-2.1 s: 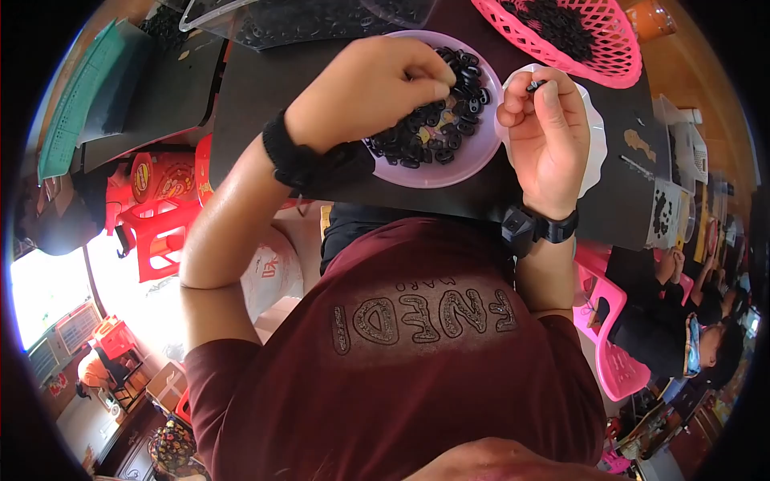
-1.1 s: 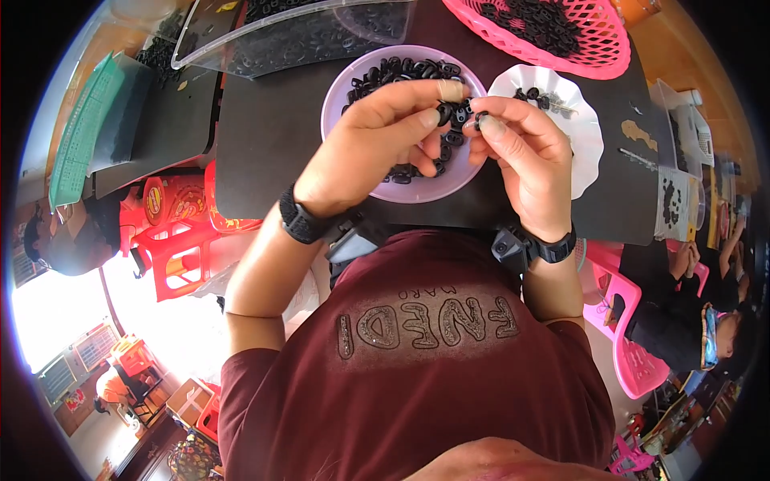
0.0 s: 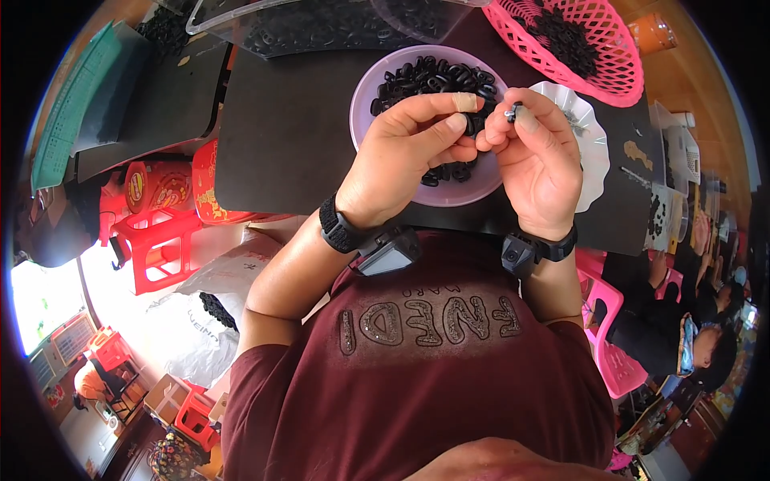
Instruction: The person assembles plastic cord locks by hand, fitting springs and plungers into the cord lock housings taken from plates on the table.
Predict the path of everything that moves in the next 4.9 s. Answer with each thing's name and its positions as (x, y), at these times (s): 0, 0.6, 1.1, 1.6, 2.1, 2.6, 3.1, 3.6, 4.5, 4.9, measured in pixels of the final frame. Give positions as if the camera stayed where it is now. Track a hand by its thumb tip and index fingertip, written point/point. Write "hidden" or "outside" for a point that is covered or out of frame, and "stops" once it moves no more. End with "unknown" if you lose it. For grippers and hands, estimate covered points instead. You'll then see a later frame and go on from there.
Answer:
black cord lock plunger with spring: (513, 112) (510, 114) (493, 119) (471, 122) hidden hidden hidden hidden hidden hidden
left hand: (457, 115)/(471, 97) (464, 122)/(471, 119) (448, 117)/(449, 99) (451, 133)/(447, 118) (455, 135)/(447, 124) (453, 135)/(449, 122) (447, 123)/(442, 113) (454, 123)/(443, 112) (428, 108)/(428, 88) (428, 111)/(428, 94)
right hand: (531, 119)/(509, 93) (528, 119)/(507, 94) (509, 116)/(493, 101) (488, 120)/(474, 108) (482, 129)/(467, 117) (481, 128)/(465, 118) (465, 148)/(463, 103) (460, 147)/(470, 105) (608, 60)/(613, 40) (492, 127)/(495, 129)

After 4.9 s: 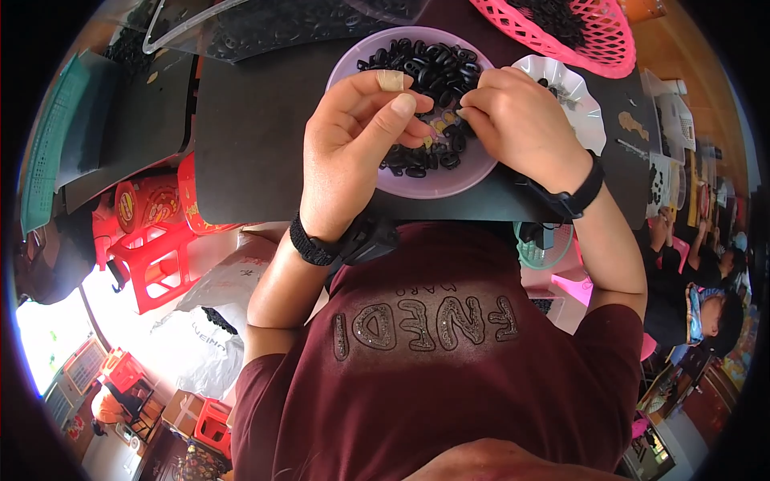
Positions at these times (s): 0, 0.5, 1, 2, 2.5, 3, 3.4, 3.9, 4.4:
black cord lock plunger: hidden (441, 105) (428, 108) (420, 116) (432, 100) (451, 96) (447, 97) (454, 104) (444, 105)
left hand: (406, 99)/(404, 80) (425, 109)/(420, 89) (418, 118)/(414, 98) (411, 125)/(407, 106) (425, 107)/(422, 90) (428, 94)/(431, 81) (426, 96)/(425, 85) (435, 105)/(443, 90) (430, 105)/(436, 91)
right hand: (478, 108)/(481, 109) (465, 106)/(461, 101) (577, 107)/(573, 100) (571, 111)/(565, 106) (569, 116)/(566, 112) (461, 120)/(462, 107) (459, 117)/(463, 104) (462, 119)/(476, 111) (469, 124)/(458, 105)

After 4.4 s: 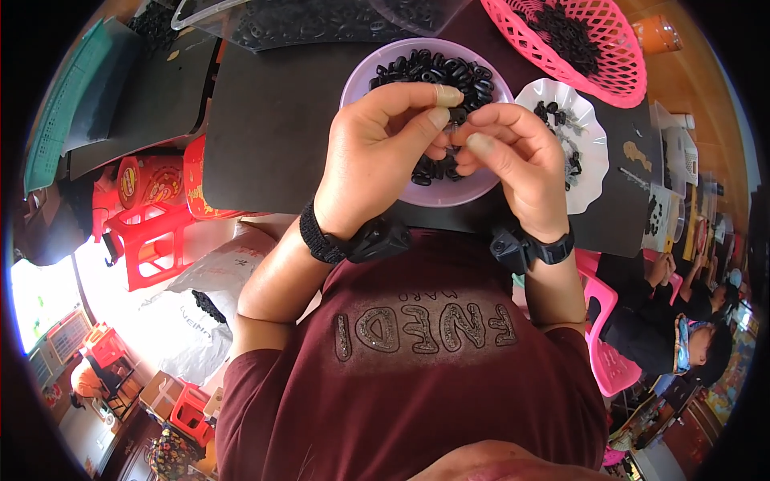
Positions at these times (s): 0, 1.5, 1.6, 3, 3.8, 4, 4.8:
black cord lock plunger: (457, 117) (535, 120) (532, 118) (473, 117) (454, 123) stops
black oval cord lock housing: hidden (499, 141) (496, 140) (458, 140) stops
left hand: (444, 115)/(451, 102) (499, 127)/(501, 130) (495, 126)/(499, 124) (444, 146)/(429, 110) (446, 146)/(431, 118) (447, 146)/(435, 118) (445, 138)/(434, 120)
right hand: (479, 137)/(471, 117) (551, 129)/(534, 108) (550, 127)/(532, 105) (490, 116)/(480, 102) (470, 126)/(463, 114) stops

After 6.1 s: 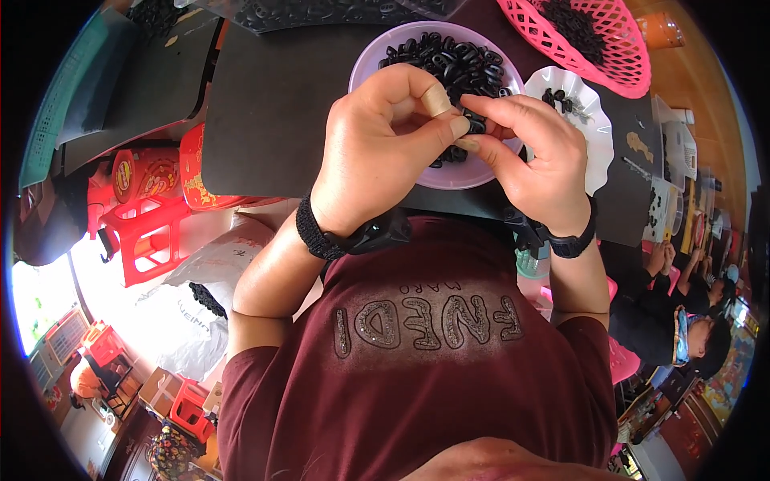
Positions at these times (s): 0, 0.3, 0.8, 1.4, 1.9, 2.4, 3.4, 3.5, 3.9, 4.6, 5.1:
black cord lock plunger: hidden hidden hidden hidden (468, 107) (464, 98) (453, 83) (450, 81) (484, 94) stops
left hand: (450, 123)/(439, 107) (448, 123)/(434, 113) (446, 100)/(439, 80) (436, 96)/(434, 79) (427, 87)/(428, 73) (446, 93)/(443, 76) (440, 82)/(446, 62) (439, 83)/(444, 64) (469, 82)/(474, 65) (473, 86)/(471, 68) (470, 90)/(463, 75)
right hand: (473, 141)/(473, 102) (474, 140)/(475, 109) (612, 64)/(622, 40) (499, 111)/(497, 110) (482, 115)/(475, 99) (485, 107)/(483, 97) (490, 104)/(488, 101) (491, 96)/(487, 92) (515, 85)/(503, 74) (507, 95)/(494, 82) (513, 103)/(501, 85)

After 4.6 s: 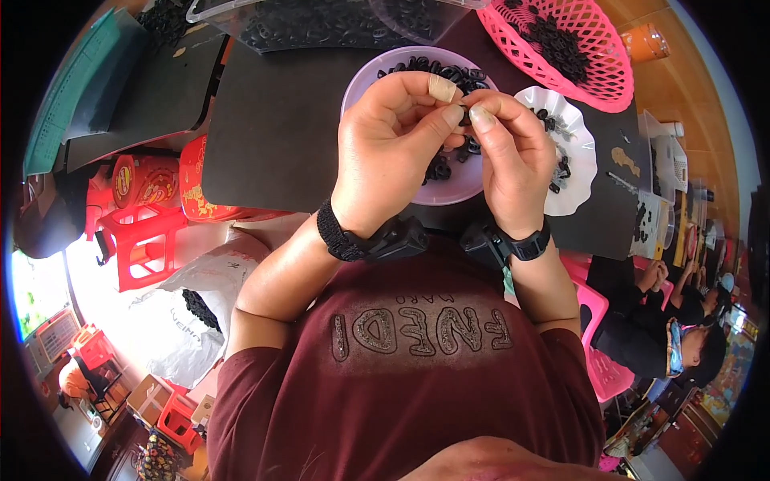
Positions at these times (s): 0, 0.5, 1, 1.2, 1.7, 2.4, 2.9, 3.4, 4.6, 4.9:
black cord lock plunger: (466, 117) (461, 118) (456, 96) (466, 101) (440, 94) (429, 91) hidden hidden (445, 102) (447, 105)
left hand: (453, 108)/(451, 91) (451, 112)/(444, 98) (448, 99)/(448, 81) (451, 100)/(455, 82) (427, 96)/(426, 77) (418, 96)/(419, 80) unknown
right hand: (485, 115)/(473, 104) (490, 122)/(479, 106) (470, 112)/(462, 96) (473, 109)/(467, 97) (478, 90)/(460, 88) (470, 115)/(471, 113) (470, 117)/(468, 112) (469, 119)/(467, 114) (454, 117)/(441, 116) (454, 117)/(443, 117)

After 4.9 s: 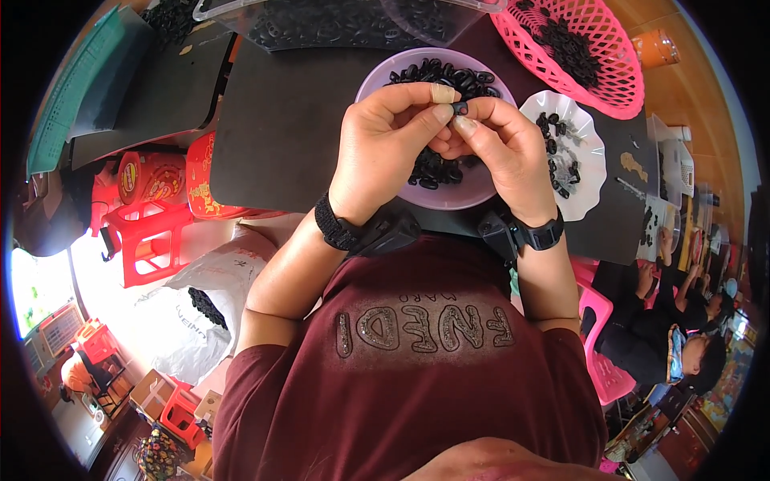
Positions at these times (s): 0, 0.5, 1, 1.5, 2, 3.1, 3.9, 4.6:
black cord lock plunger: (460, 108) (458, 104) (464, 102) (466, 111) (465, 117) (506, 128) (473, 124) (504, 117)
left hand: (445, 107)/(450, 95) (442, 105)/(448, 92) (449, 103)/(452, 92) (450, 110)/(456, 97) (450, 116)/(455, 99) (443, 148)/(451, 137) (451, 148)/(453, 113) (447, 137)/(454, 119)
right hand: (466, 120)/(455, 120) (466, 119)/(456, 115) (470, 120)/(461, 111) (468, 127)/(462, 117) (491, 114)/(472, 109) (522, 132)/(508, 120) (491, 126)/(477, 113) (523, 120)/(503, 107)

